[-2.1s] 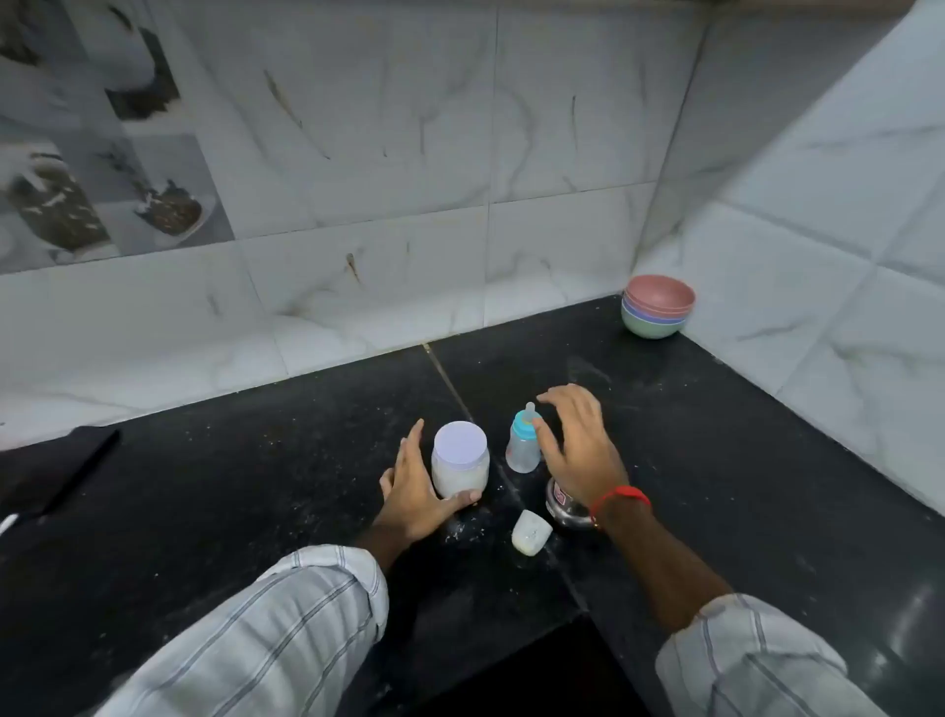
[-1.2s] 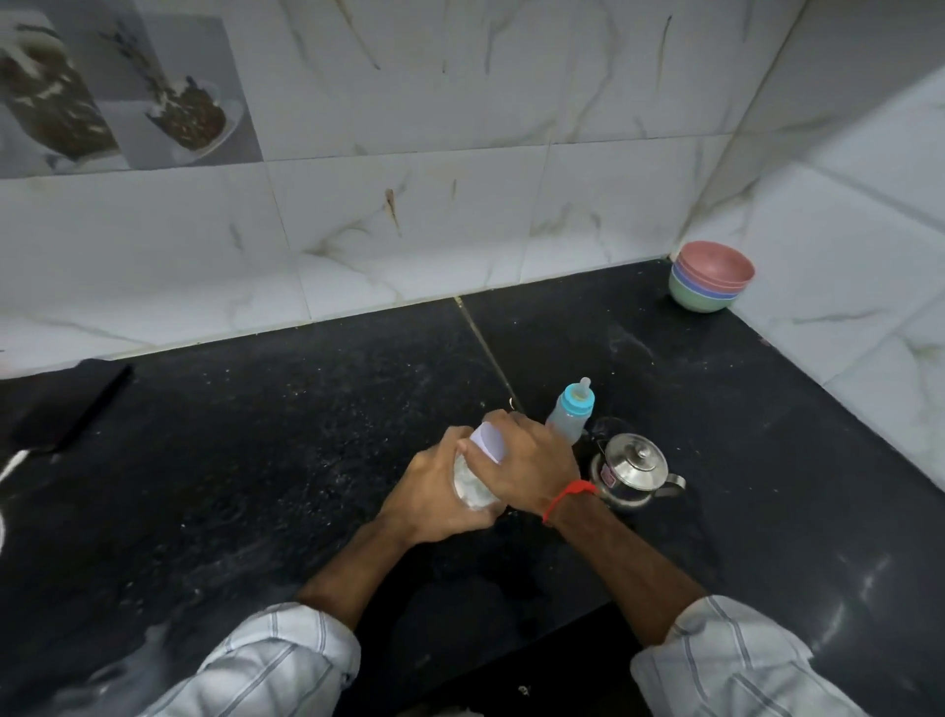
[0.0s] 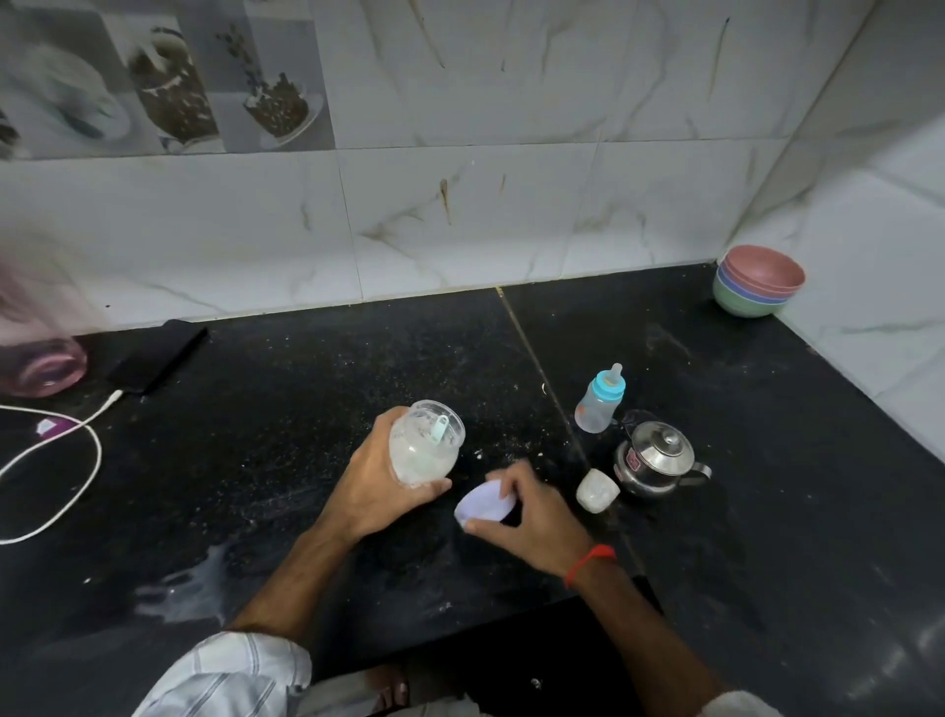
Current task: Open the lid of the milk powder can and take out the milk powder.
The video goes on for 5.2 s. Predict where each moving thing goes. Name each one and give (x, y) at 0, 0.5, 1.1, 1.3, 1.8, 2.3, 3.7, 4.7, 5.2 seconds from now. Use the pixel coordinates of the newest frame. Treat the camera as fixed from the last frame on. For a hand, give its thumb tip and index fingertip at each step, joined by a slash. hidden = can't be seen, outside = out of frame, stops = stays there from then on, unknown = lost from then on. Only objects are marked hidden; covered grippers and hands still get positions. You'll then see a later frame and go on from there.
clear milk powder jar: (424, 446) (436, 455) (473, 474) (474, 477) (502, 490) (511, 500) (515, 501) (508, 497) (484, 484)
lilac jar lid: (484, 504) (464, 541) stops
pale green measuring scoop: (439, 430) (450, 438) (488, 459) (489, 463) (520, 478) hidden hidden (539, 484) (594, 453)
small translucent cup-shaped cap: (596, 491) (594, 486) (550, 496) stops
left hand: (450, 490)/(413, 410) (465, 500)/(428, 418) (499, 522)/(470, 433) (502, 527)/(471, 436) (521, 548)/(499, 443) (534, 553)/(508, 446) (538, 551)/(509, 448) (534, 542)/(494, 446) (513, 527)/(467, 438)
right hand: (465, 526)/(504, 492) (570, 483)/(604, 464) (554, 516)/(561, 513) (550, 520)/(559, 501) (536, 467)/(538, 452) (525, 491)/(528, 486) (530, 490)/(527, 486) (571, 489)/(571, 487) (617, 476)/(623, 476)

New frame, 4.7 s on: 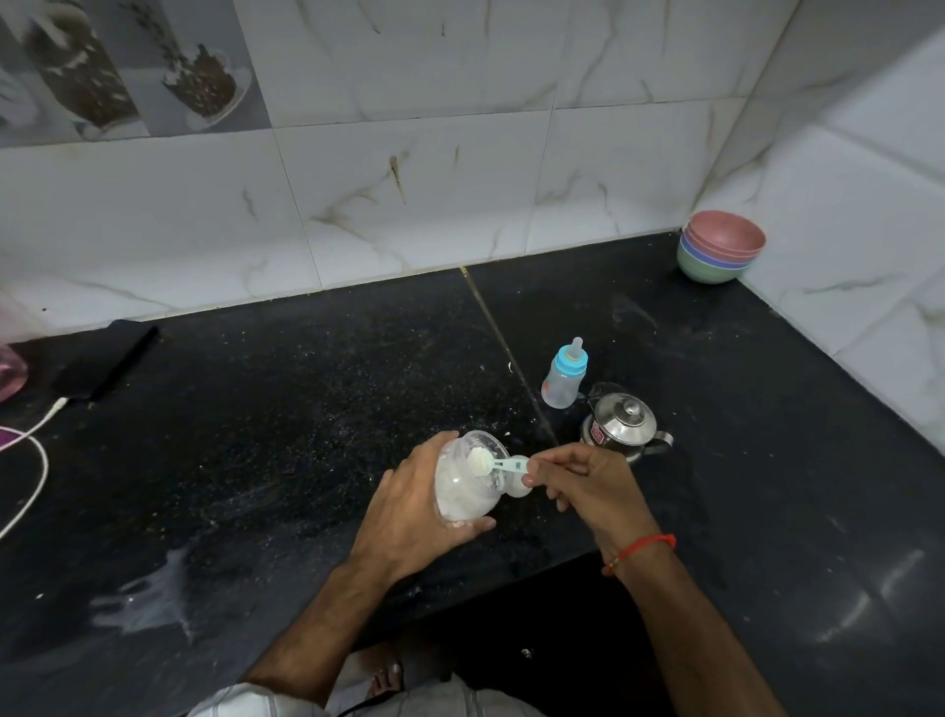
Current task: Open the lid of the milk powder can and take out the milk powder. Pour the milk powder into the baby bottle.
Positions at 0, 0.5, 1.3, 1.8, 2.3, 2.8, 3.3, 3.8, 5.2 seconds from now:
clear milk powder jar: (468, 479) (444, 468) (439, 467) (454, 468) (449, 403) (451, 392) stops
pale green measuring scoop: (498, 464) (552, 430) (534, 461) (519, 432) (456, 404) (460, 384) stops
translucent baby bottle: (561, 386) (561, 386) (561, 386) (561, 386) (561, 386) (561, 386) (561, 386) (560, 385) (468, 489)
blue bottle lid with nipple: (571, 356) (571, 356) (571, 356) (571, 356) (571, 356) (571, 356) (571, 356) (570, 354) (567, 425)
left hand: (496, 522)/(452, 429) (474, 508)/(426, 423) (471, 507)/(423, 422) (482, 513)/(443, 424) (482, 437)/(441, 378) (480, 439)/(416, 375) (541, 511)/(510, 427) (543, 490)/(514, 421) (496, 516)/(482, 477)
right hand: (529, 467)/(530, 465) (576, 451)/(581, 450) (558, 493)/(558, 496) (548, 451)/(551, 449) (532, 450)/(528, 449) (582, 414)/(582, 401) (590, 432)/(617, 388) (557, 370)/(571, 340) (540, 436)/(556, 409)

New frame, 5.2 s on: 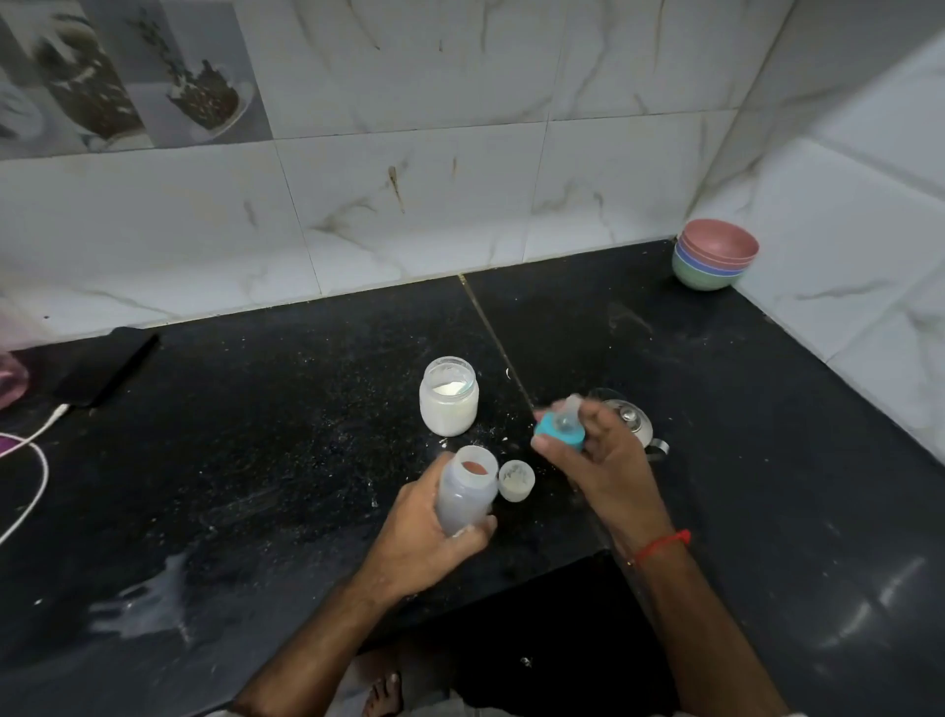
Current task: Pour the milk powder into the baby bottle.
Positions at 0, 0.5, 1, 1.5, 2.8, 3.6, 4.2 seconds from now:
small translucent cup-shaped cap: (515, 480) (515, 480) (517, 470) (525, 446) (541, 406) (545, 402) (494, 436)
translucent baby bottle: (465, 492) (434, 495) (437, 493) (484, 489) (519, 455) (517, 459) (431, 463)
blue bottle lid with nipple: (561, 427) (548, 500) stops
left hand: (493, 519)/(480, 480) (465, 517)/(446, 484) (468, 514)/(448, 477) (503, 511)/(485, 469) (552, 474)/(531, 434) (547, 479)/(524, 436) (456, 480)/(435, 442)
right hand: (536, 440)/(551, 413) (517, 510)/(558, 476) (506, 499)/(522, 456) (518, 474)/(514, 424) (560, 434)/(536, 390) (547, 433)/(544, 386) (473, 451)/(496, 428)

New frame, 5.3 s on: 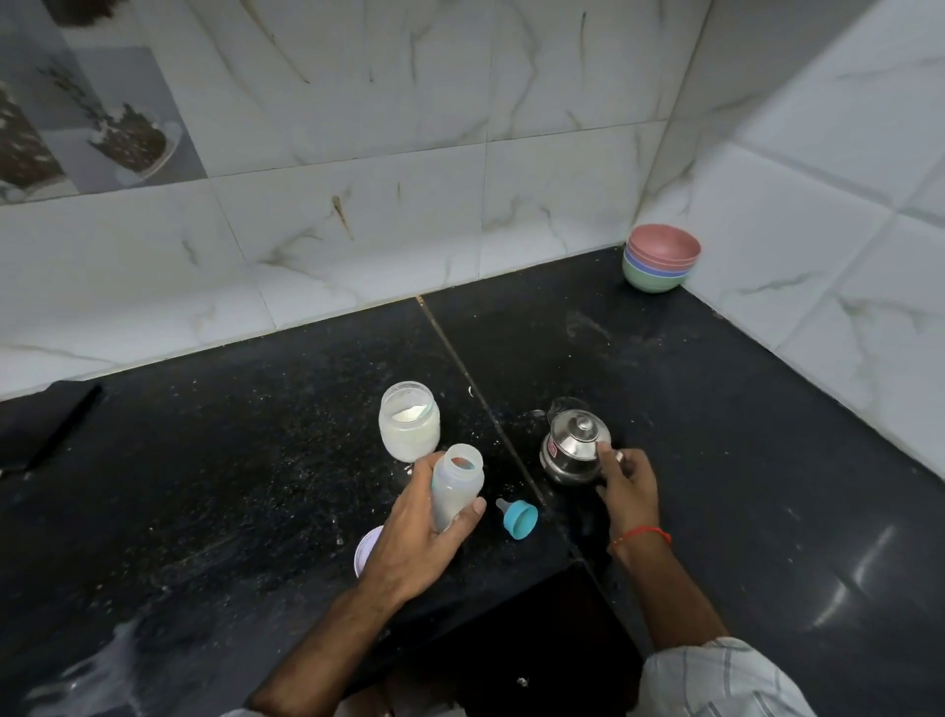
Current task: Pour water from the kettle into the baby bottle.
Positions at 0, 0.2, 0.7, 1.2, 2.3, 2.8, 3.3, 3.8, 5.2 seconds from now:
translucent baby bottle: (455, 486) (457, 490) (488, 495) (502, 502) (500, 507) (500, 509) stops
small glass and steel kettle: (576, 446) (583, 446) (593, 430) (547, 475) (501, 464) (486, 472) (484, 476) (476, 478) (469, 464)
left hand: (482, 500)/(458, 458) (480, 506)/(461, 469) (515, 510)/(493, 468) (526, 516)/(505, 471) (522, 523)/(502, 473) (522, 525)/(502, 479) (523, 528)/(504, 481) stops
right hand: (601, 441)/(606, 465) (611, 436)/(615, 450) (605, 398)/(616, 388) (557, 423)/(563, 417) (537, 431)/(542, 417) (527, 441)/(531, 431) (525, 449)/(528, 439) (518, 458)/(520, 444) (520, 459)/(519, 447)

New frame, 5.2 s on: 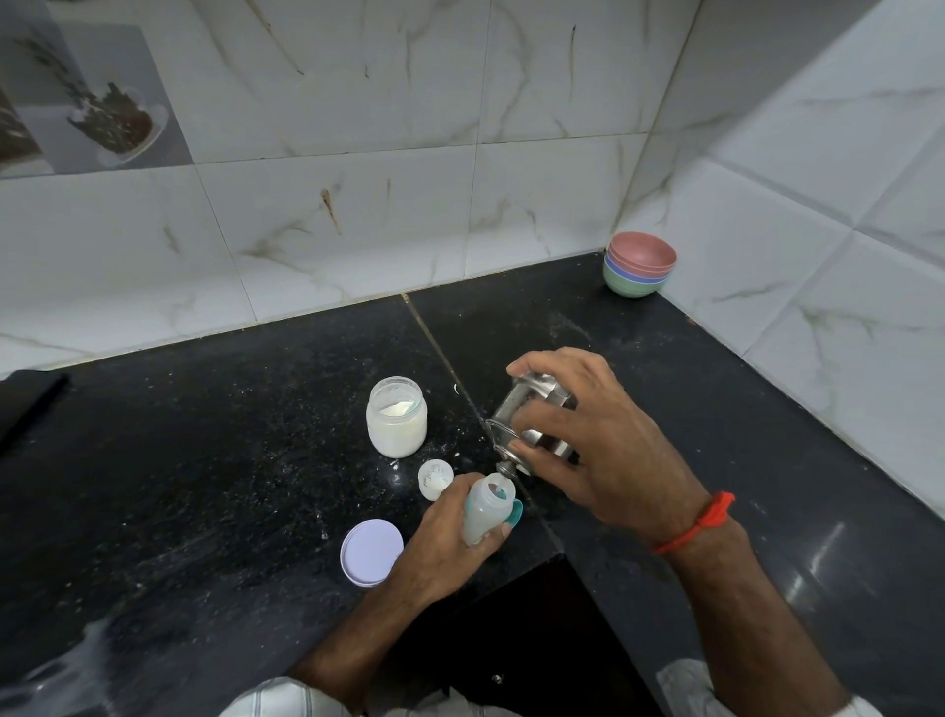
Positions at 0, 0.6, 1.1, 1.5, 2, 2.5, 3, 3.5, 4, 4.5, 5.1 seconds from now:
right hand: (517, 449)/(515, 438) (513, 451)/(515, 440) (510, 454)/(513, 444) (512, 454)/(513, 446) (511, 452)/(512, 451) (506, 456)/(510, 455) (506, 461)/(510, 455) (509, 457)/(510, 455) (509, 462)/(511, 455) (506, 465)/(510, 460) (531, 448)/(538, 440)

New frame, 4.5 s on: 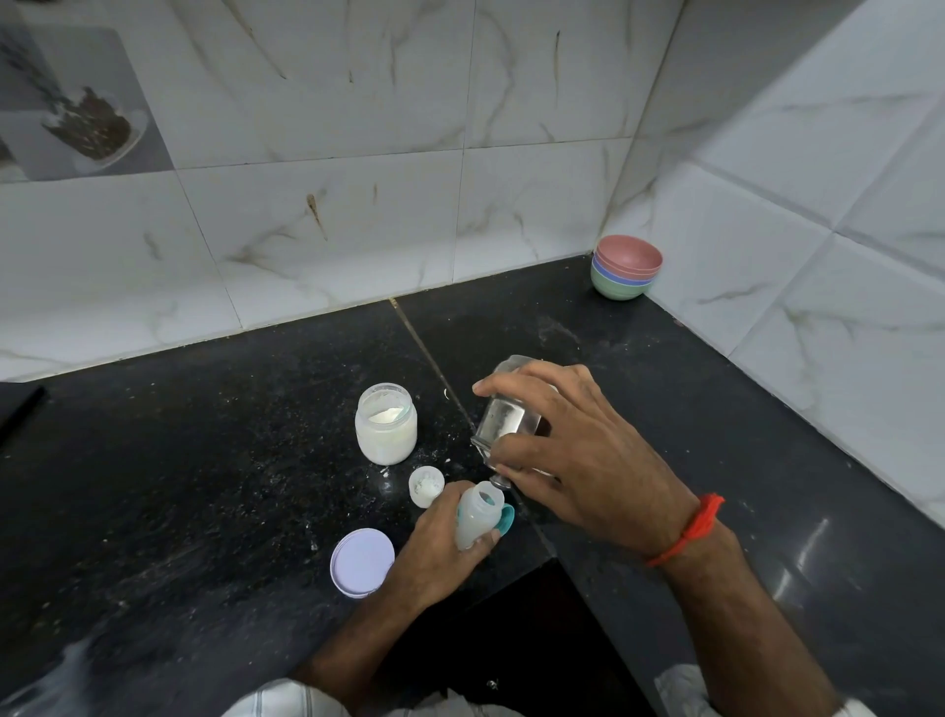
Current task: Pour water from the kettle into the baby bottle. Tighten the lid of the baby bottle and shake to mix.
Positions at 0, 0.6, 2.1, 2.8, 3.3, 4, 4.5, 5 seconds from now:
translucent baby bottle: (477, 514) (481, 507) (483, 517) (362, 488) (327, 485) (436, 508) (460, 500) (466, 487)
blue bottle lid with nipple: (505, 519) (505, 519) (505, 519) (505, 519) (485, 517) (475, 462) (486, 467) (486, 455)
small glass and steel kettle: (509, 420) (534, 436) (552, 463) (564, 468) (573, 460) stops
left hand: (494, 533)/(480, 487) (500, 522)/(484, 477) (504, 534)/(485, 487) (395, 497)/(363, 457) (359, 495)/(325, 456) (463, 531)/(442, 479) (495, 520)/(479, 466) (496, 505)/(478, 451)
right hand: (497, 473)/(500, 467) (522, 454)/(529, 446) (566, 454)/(574, 440) (594, 466)/(602, 472) (480, 478)/(492, 449) (470, 464)/(478, 444) (479, 486)/(480, 458) (538, 463)/(534, 437)

